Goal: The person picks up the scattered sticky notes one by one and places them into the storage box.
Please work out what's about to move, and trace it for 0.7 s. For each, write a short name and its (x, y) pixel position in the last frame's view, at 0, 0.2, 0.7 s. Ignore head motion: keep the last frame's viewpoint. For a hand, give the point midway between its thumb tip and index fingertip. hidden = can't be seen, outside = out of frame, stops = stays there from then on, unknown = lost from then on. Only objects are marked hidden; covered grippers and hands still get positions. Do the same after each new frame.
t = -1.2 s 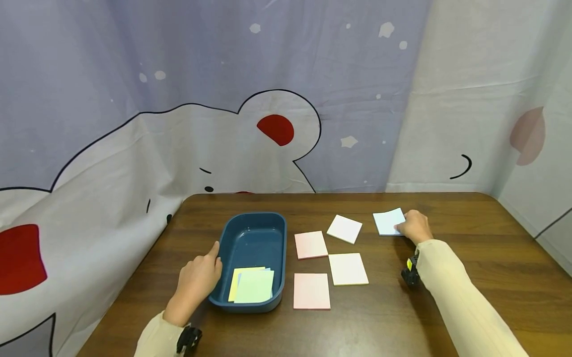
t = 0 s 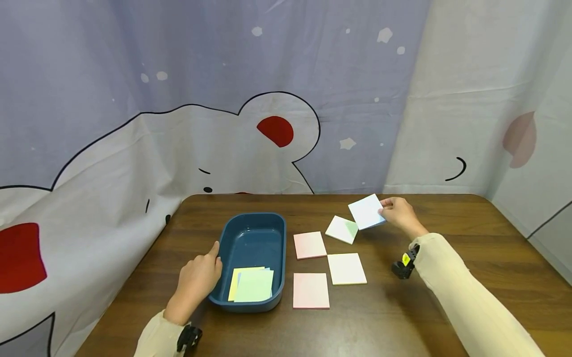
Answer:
light blue sticky note pad: (366, 211) (353, 210) (326, 213)
right hand: (377, 208) (363, 207) (336, 206)

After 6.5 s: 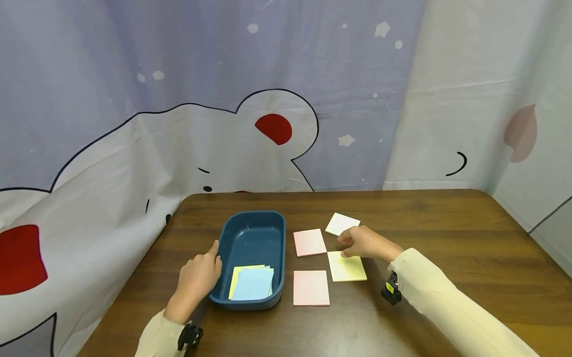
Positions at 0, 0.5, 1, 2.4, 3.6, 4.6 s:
yellow sticky note pad: (347, 266) (347, 266) (346, 265) (346, 267) (338, 258) (300, 248)
right hand: (338, 247) (345, 253) (346, 258) (346, 258) (341, 243) (305, 233)

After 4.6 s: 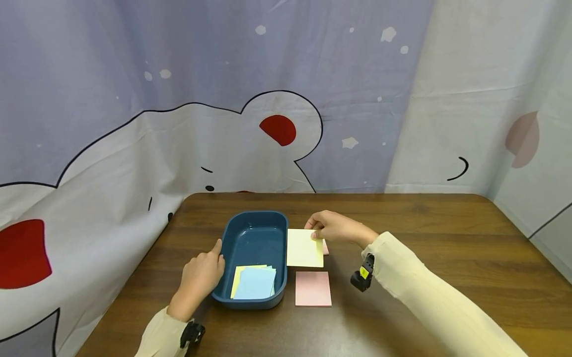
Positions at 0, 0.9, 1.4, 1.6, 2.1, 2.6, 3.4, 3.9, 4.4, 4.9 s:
yellow sticky note pad: (305, 248) (266, 259) (261, 256) (262, 253) (261, 248) (262, 247) (264, 252) stops
right hand: (309, 233) (270, 244) (265, 243) (266, 241) (264, 235) (263, 234) (268, 237) (270, 225) (287, 216) (320, 212)

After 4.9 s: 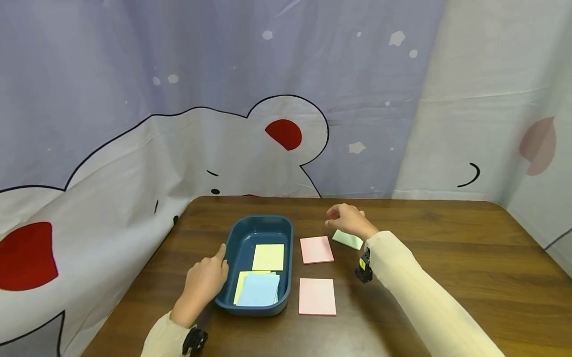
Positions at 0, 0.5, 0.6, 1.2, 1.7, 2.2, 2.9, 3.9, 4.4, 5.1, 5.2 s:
pale green sticky note pad: (349, 238) (349, 238) (349, 238) (351, 234) (349, 236) (349, 235) (347, 229) (313, 219) (285, 224) (265, 240) (264, 242)
right hand: (326, 217) (353, 222) (356, 224) (354, 228) (353, 233) (354, 229) (354, 219) (322, 209) (295, 213) (272, 228) (270, 229)

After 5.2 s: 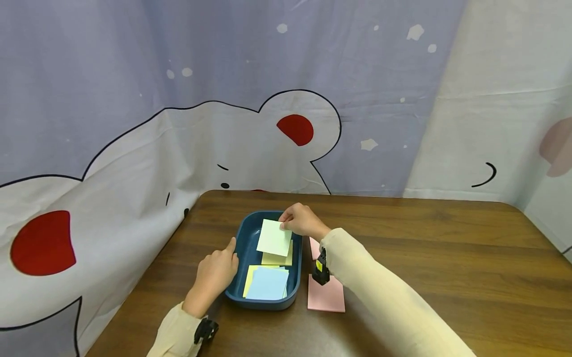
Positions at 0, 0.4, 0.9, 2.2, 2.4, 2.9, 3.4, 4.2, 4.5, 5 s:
pale green sticky note pad: (274, 237) (272, 245) (274, 248) stops
pink sticky note pad: (316, 248) (316, 248) (316, 248) (316, 248) (316, 248) (316, 248) (316, 248) (330, 245) stops
right hand: (280, 225) (276, 232) (279, 234) (300, 215) (310, 217) (329, 227) (329, 233) stops

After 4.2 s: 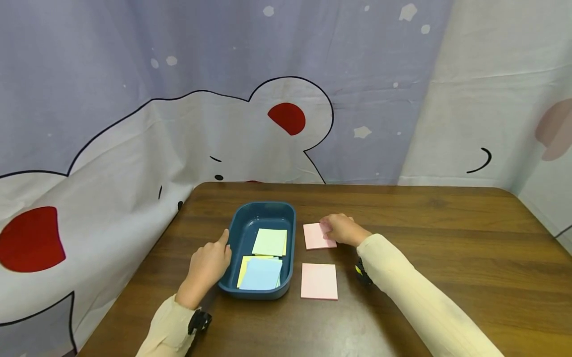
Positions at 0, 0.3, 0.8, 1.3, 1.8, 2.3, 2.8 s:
pink sticky note pad: (320, 236) (319, 236) (320, 235) (322, 234) (320, 229) (315, 219) (311, 214)
right hand: (322, 228) (322, 229) (322, 228) (325, 221) (325, 216) (320, 207) (315, 200)

